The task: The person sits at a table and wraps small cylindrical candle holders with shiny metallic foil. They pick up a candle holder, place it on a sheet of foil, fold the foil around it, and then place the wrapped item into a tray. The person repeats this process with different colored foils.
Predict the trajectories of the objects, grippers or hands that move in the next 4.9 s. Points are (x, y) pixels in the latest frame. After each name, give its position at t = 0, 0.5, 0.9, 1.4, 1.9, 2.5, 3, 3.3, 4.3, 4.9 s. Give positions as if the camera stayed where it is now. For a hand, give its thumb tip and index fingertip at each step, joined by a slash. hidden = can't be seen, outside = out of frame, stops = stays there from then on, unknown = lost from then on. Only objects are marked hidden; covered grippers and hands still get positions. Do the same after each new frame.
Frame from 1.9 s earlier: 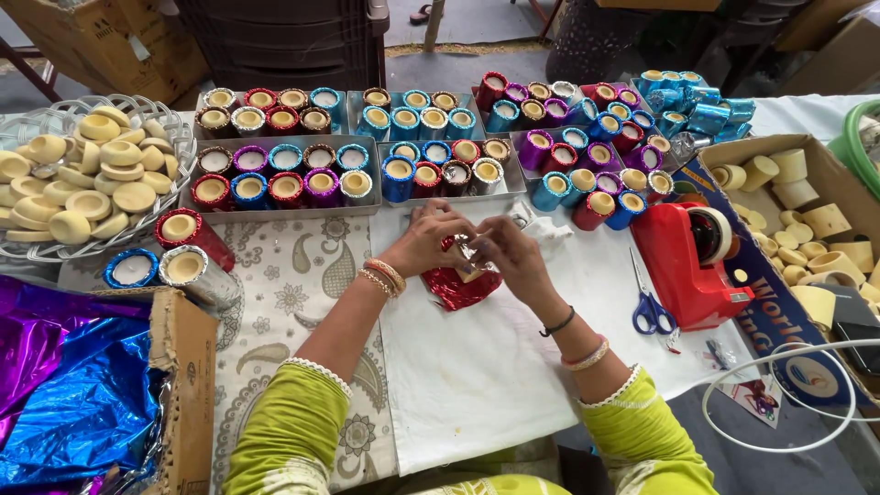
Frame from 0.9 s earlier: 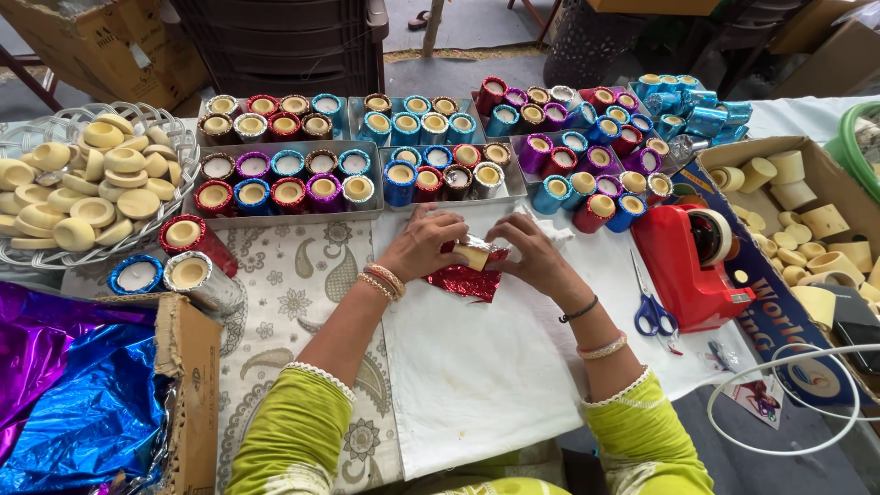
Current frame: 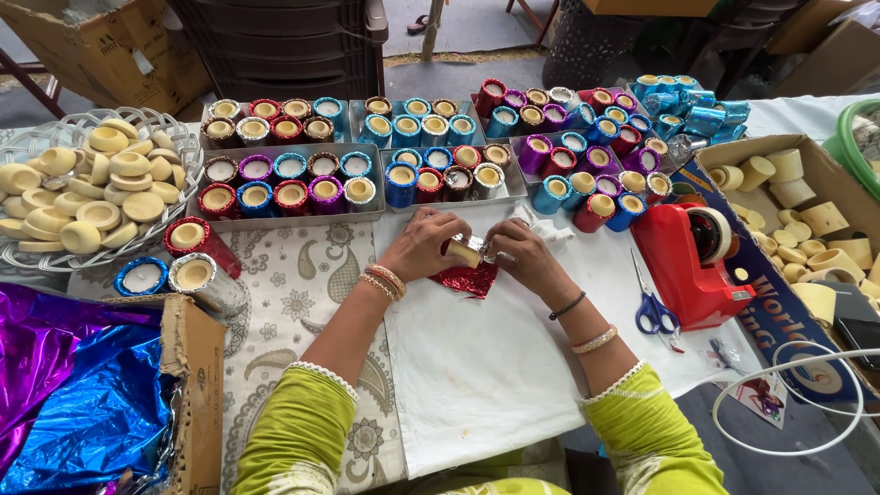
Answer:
red and silver foil sheet: (467, 275) (466, 273) (466, 271) (463, 269) (462, 266) (459, 261) (454, 253) (457, 245) (464, 240) (464, 238)
left hand: (469, 266)/(465, 240) (465, 260)/(466, 230) (466, 261)/(465, 230) (457, 257)/(460, 235) (462, 252)/(456, 237) (462, 253)/(458, 234) (463, 252)/(458, 234) (458, 248)/(458, 233) (455, 257)/(449, 245) (457, 259)/(459, 240)
right hand: (491, 260)/(493, 251) (490, 259)/(492, 252) (485, 254)/(491, 237) (478, 263)/(471, 250) (478, 262)/(470, 249) (474, 273)/(470, 249) (470, 277)/(470, 265) (469, 266)/(461, 251) (471, 253)/(470, 245) (473, 251)/(471, 239)

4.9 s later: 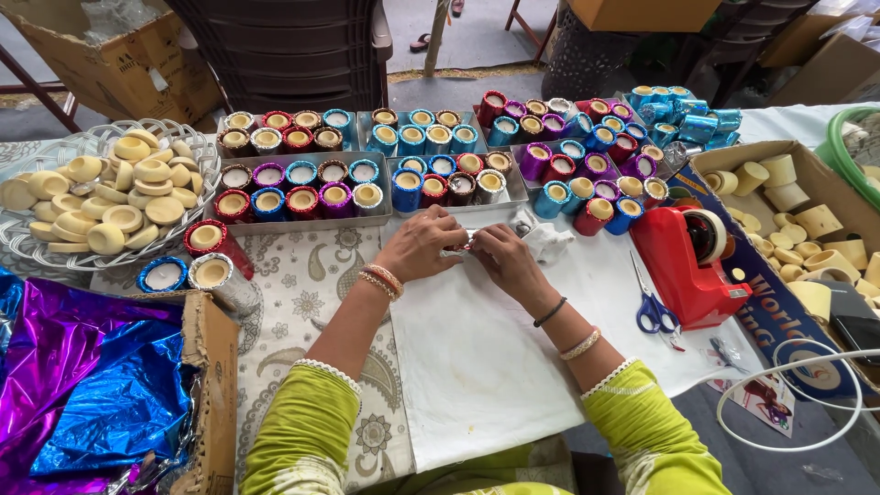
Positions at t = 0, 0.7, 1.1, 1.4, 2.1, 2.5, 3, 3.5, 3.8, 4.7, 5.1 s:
left hand: (460, 261)/(462, 242) (463, 248)/(455, 239) (462, 244)/(456, 235) (462, 247)/(460, 222) (459, 242)/(463, 222) (461, 244)/(468, 229) (462, 243)/(468, 229) (461, 244)/(471, 237) (462, 244)/(474, 235) (462, 243)/(471, 219) (455, 239)/(459, 220)
right hand: (476, 253)/(474, 241) (474, 248)/(473, 241) (476, 246)/(479, 236) (471, 242)/(474, 225) (493, 243)/(499, 222) (496, 245)/(497, 235) (492, 245)/(499, 225) (494, 255)/(492, 237) (497, 243)/(497, 231) (477, 245)/(478, 233) (475, 242)/(476, 235)

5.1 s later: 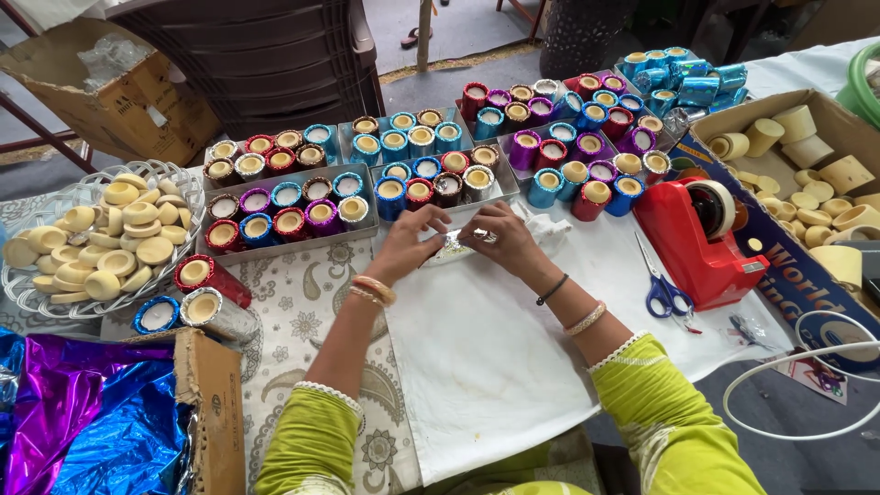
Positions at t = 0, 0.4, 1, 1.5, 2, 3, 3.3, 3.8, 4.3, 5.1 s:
left hand: (445, 242)/(446, 223) (445, 256)/(441, 240) (440, 249)/(432, 240) (424, 241)/(427, 230) (442, 263)/(432, 245) (456, 246)/(452, 237) (458, 244)/(453, 238) (453, 245)/(449, 237) (450, 244)/(444, 223) (448, 243)/(445, 221)
right hand: (465, 243)/(465, 237) (464, 243)/(464, 237) (463, 244)/(463, 238) (461, 243)/(463, 238) (462, 243)/(463, 238) (466, 237)/(464, 229) (502, 194)/(500, 184) (675, 215)/(679, 207) (739, 238)/(744, 244) (740, 250)/(740, 247)

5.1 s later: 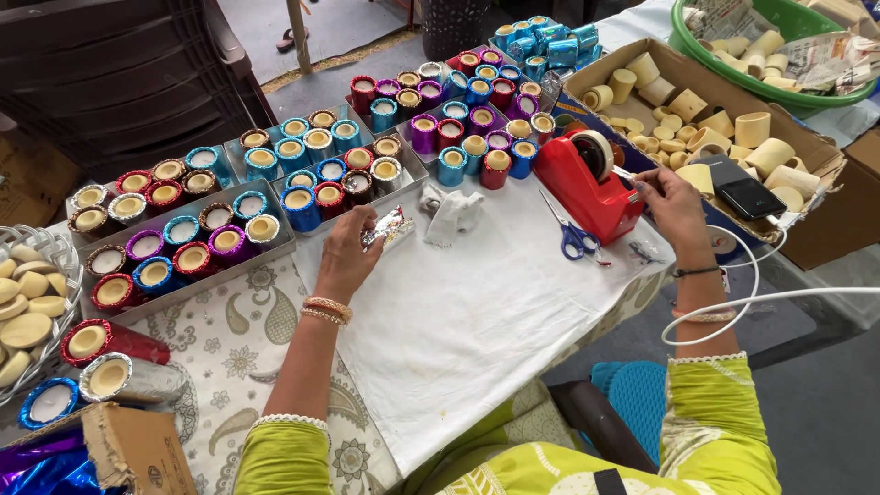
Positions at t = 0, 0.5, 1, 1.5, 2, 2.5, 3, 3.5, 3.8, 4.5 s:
piece of clear tape: (623, 173) (637, 198) (573, 223) (424, 219) (396, 226) (393, 226) hidden hidden hidden hidden
left hand: (381, 239)/(372, 217) (381, 238)/(370, 214) (385, 238)/(373, 218) (387, 238)/(379, 223) (385, 238)/(375, 221) (385, 241)/(375, 221) (388, 241)/(376, 222) (393, 237)/(371, 210) (399, 243)/(375, 208) (400, 246)/(385, 214)
right hand: (637, 185)/(636, 182) (640, 199)/(648, 197) (583, 220)/(584, 210) (430, 216)/(427, 214) (401, 225)/(400, 225) (397, 225)/(399, 221) (416, 202)/(417, 196) (417, 214)/(424, 204) (406, 235)/(413, 199) (403, 241)/(398, 197)

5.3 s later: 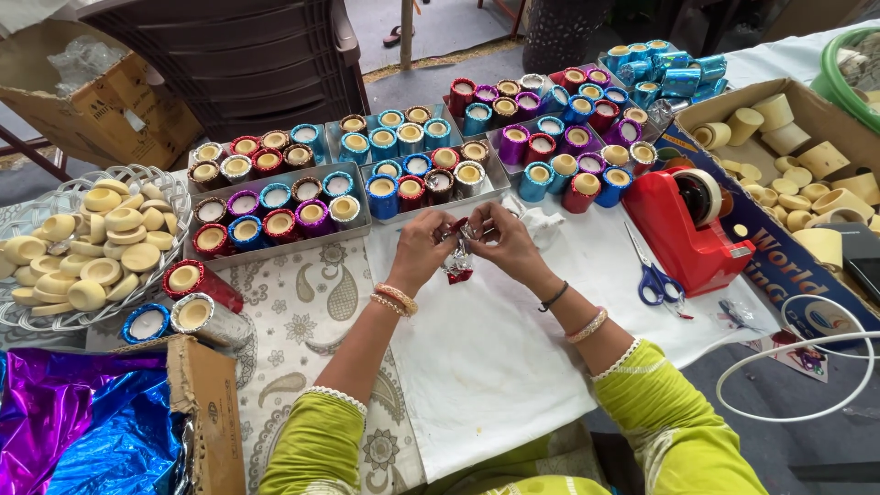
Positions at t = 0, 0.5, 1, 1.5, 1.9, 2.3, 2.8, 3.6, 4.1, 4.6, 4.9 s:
left hand: (458, 236)/(453, 224) (469, 250)/(449, 223) (462, 245)/(443, 228) (457, 243)/(444, 234) (455, 240)/(445, 234) (453, 238)/(442, 230) (451, 231)/(443, 229) (448, 240)/(448, 234) (456, 245)/(450, 234) stops
right hand: (466, 242)/(475, 224) (467, 237)/(473, 218) (468, 234)/(469, 225) (464, 244)/(468, 221) (455, 254)/(468, 219) (454, 249)/(465, 220) (453, 250)/(460, 223) (454, 247)/(463, 220) (456, 244)/(463, 220) (474, 230)/(471, 213) (466, 236)/(451, 221)

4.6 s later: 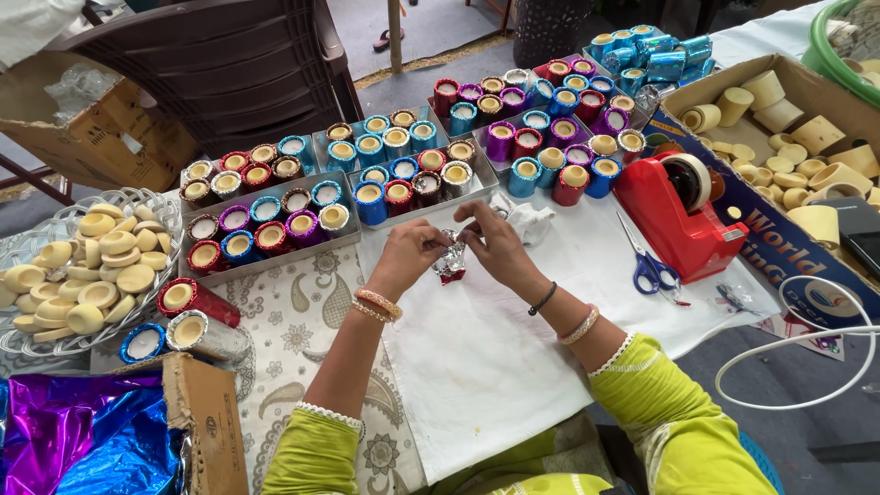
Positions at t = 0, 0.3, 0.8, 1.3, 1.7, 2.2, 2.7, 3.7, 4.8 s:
piece of clear tape: hidden hidden hidden hidden hidden hidden hidden (702, 213) (719, 234)
left hand: (445, 251)/(449, 242) (444, 251)/(450, 243) (444, 250)/(448, 241) (445, 249)/(444, 240) (445, 258)/(452, 251) (452, 274)/(451, 257) (455, 262)/(452, 264) (448, 258)/(449, 249) (451, 256)/(450, 247)
right hand: (464, 232)/(461, 216) (458, 239)/(441, 224) (456, 243)/(453, 236) (463, 255)/(453, 251) (476, 225)/(469, 221) (464, 233)/(465, 228) (614, 218)/(618, 211) (706, 222)/(715, 221) (723, 235)/(734, 234)

